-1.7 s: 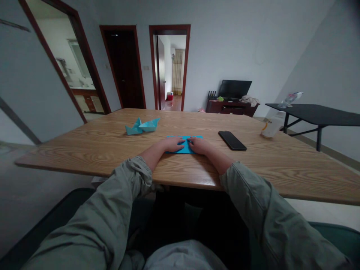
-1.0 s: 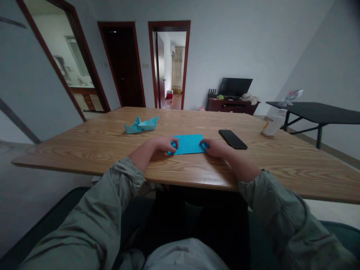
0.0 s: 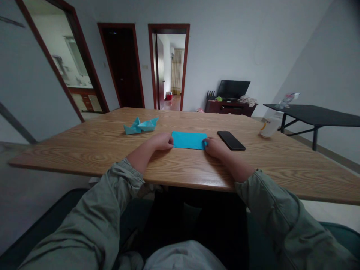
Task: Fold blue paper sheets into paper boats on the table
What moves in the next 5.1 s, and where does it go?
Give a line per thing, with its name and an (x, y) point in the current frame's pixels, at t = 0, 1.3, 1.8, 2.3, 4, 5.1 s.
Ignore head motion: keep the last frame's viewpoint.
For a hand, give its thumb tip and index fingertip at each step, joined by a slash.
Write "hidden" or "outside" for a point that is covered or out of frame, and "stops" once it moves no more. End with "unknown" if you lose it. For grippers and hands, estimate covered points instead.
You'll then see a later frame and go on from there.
left hand: (172, 147)/(173, 147) (200, 132)/(199, 132) (193, 135)/(191, 135) (184, 137)/(179, 132) (184, 139)/(178, 134) (191, 142)/(186, 137)

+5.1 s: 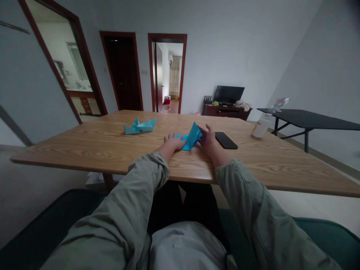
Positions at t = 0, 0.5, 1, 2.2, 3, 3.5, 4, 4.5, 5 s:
blue paper sheet: (189, 140) (181, 143) (179, 140) (182, 143) (188, 149) (189, 138) (184, 138) (185, 143) (184, 144)
left hand: (187, 140)/(182, 136) (173, 134)/(175, 131) (192, 142)/(192, 139) (179, 137)/(177, 136) (188, 141)/(191, 138) (179, 134)/(176, 126) (172, 131)/(172, 127) (179, 140)/(182, 137) (183, 152)/(185, 141)
right hand: (206, 125)/(196, 125) (184, 144)/(183, 138) (182, 146)/(181, 139) (187, 141)/(187, 138) unknown

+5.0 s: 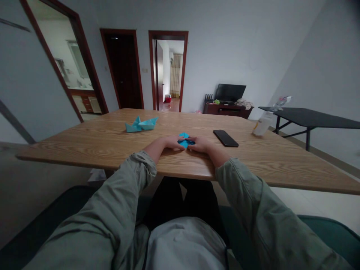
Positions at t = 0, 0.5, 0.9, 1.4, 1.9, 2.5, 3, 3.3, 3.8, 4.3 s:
left hand: (184, 150)/(186, 139) (178, 147)/(181, 140) (167, 145)/(172, 141) (169, 145)/(173, 142) (172, 145)/(178, 141) (172, 142)/(174, 135) (172, 142)/(173, 137) (172, 142)/(176, 136) (174, 142)/(178, 136) (175, 140)/(175, 139)
right hand: (187, 147)/(185, 139) (190, 146)/(188, 140) (197, 147)/(194, 140) (196, 148)/(194, 140) (192, 143)/(191, 141) (197, 139)/(200, 133) (198, 143)/(196, 139) (194, 144)/(191, 137) (189, 142)/(187, 140) (189, 142)/(188, 140)

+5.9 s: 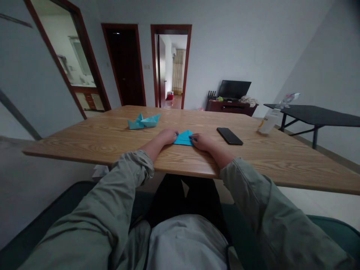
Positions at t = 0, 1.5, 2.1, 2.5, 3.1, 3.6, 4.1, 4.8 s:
blue paper sheet: (184, 139) (184, 136) (199, 122) (191, 122) (183, 126) (186, 125) (189, 124) (187, 133)

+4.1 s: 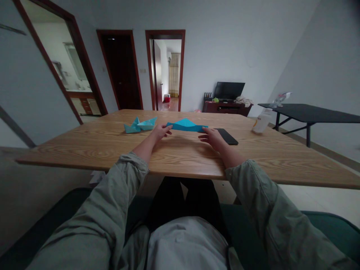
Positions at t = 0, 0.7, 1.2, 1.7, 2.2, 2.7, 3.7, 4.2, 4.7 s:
blue paper sheet: (186, 125) (184, 134) (185, 135) (185, 135) (185, 135) (185, 135) (186, 138) (185, 130) (190, 129)
left hand: (174, 126)/(173, 129) (172, 138)/(172, 138) (170, 137)/(170, 127) (170, 135)/(168, 133) (170, 136)/(169, 136) (171, 135)/(171, 136) (177, 140)/(180, 137) (179, 128)/(180, 120) (181, 131)/(184, 124)
right hand: (203, 128)/(201, 130) (200, 138)/(200, 138) (199, 139)/(200, 132) (200, 137)/(203, 134) (201, 137)/(203, 136) (201, 135)/(201, 139) (188, 145)/(188, 135) (190, 136)/(189, 128) (198, 131)/(196, 124)

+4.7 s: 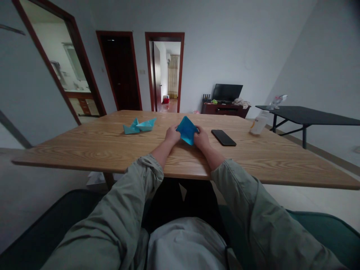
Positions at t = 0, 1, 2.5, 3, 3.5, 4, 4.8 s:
blue paper sheet: (187, 130) (185, 143) (183, 125) (189, 128) (189, 128) (188, 129) (187, 136)
left hand: (179, 133)/(182, 126) (178, 141)/(179, 140) (181, 124)/(177, 119) (186, 132)/(186, 130) (182, 133)/(184, 131) (184, 137)/(182, 130) (185, 134)/(182, 130)
right hand: (196, 132)/(193, 127) (191, 140)/(190, 138) (187, 129)/(190, 126) (192, 128)/(191, 125) (190, 131)/(189, 132) (192, 131)/(192, 134) (189, 133)/(186, 133)

